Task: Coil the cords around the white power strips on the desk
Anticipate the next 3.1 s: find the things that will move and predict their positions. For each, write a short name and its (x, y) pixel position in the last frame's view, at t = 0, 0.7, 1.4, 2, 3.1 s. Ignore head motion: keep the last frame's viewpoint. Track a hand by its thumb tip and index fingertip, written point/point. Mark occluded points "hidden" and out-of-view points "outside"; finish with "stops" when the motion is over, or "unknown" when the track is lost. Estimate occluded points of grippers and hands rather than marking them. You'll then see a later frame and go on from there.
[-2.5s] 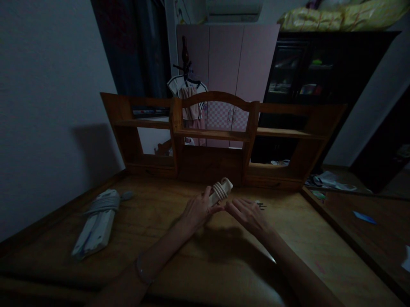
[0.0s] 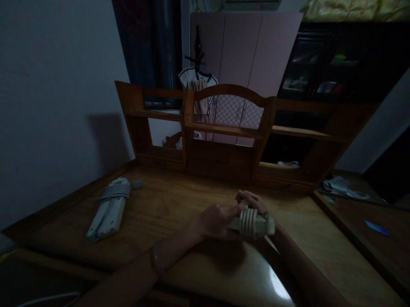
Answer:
white power strip with white cord: (238, 223) (226, 207) (227, 208) (227, 210) (224, 207)
left hand: (245, 243)/(247, 209) (229, 195)/(235, 205) (227, 193)/(237, 213) (232, 203)/(238, 211) (223, 188)/(237, 206)
right hand: (240, 193)/(237, 199) (236, 199)/(230, 200) (236, 198)/(239, 210) (234, 203)/(237, 210) (230, 200)/(245, 175)

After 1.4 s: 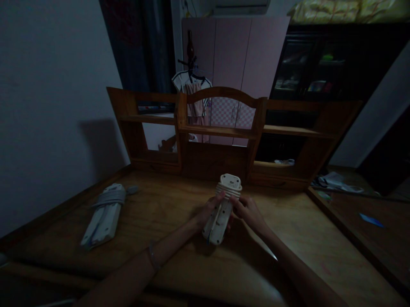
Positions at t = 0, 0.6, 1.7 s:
left hand: (222, 193)/(232, 213) (226, 203)/(233, 211) (217, 188)/(233, 205)
right hand: (231, 198)/(234, 210) (228, 203)/(232, 210) (224, 200)/(239, 175)

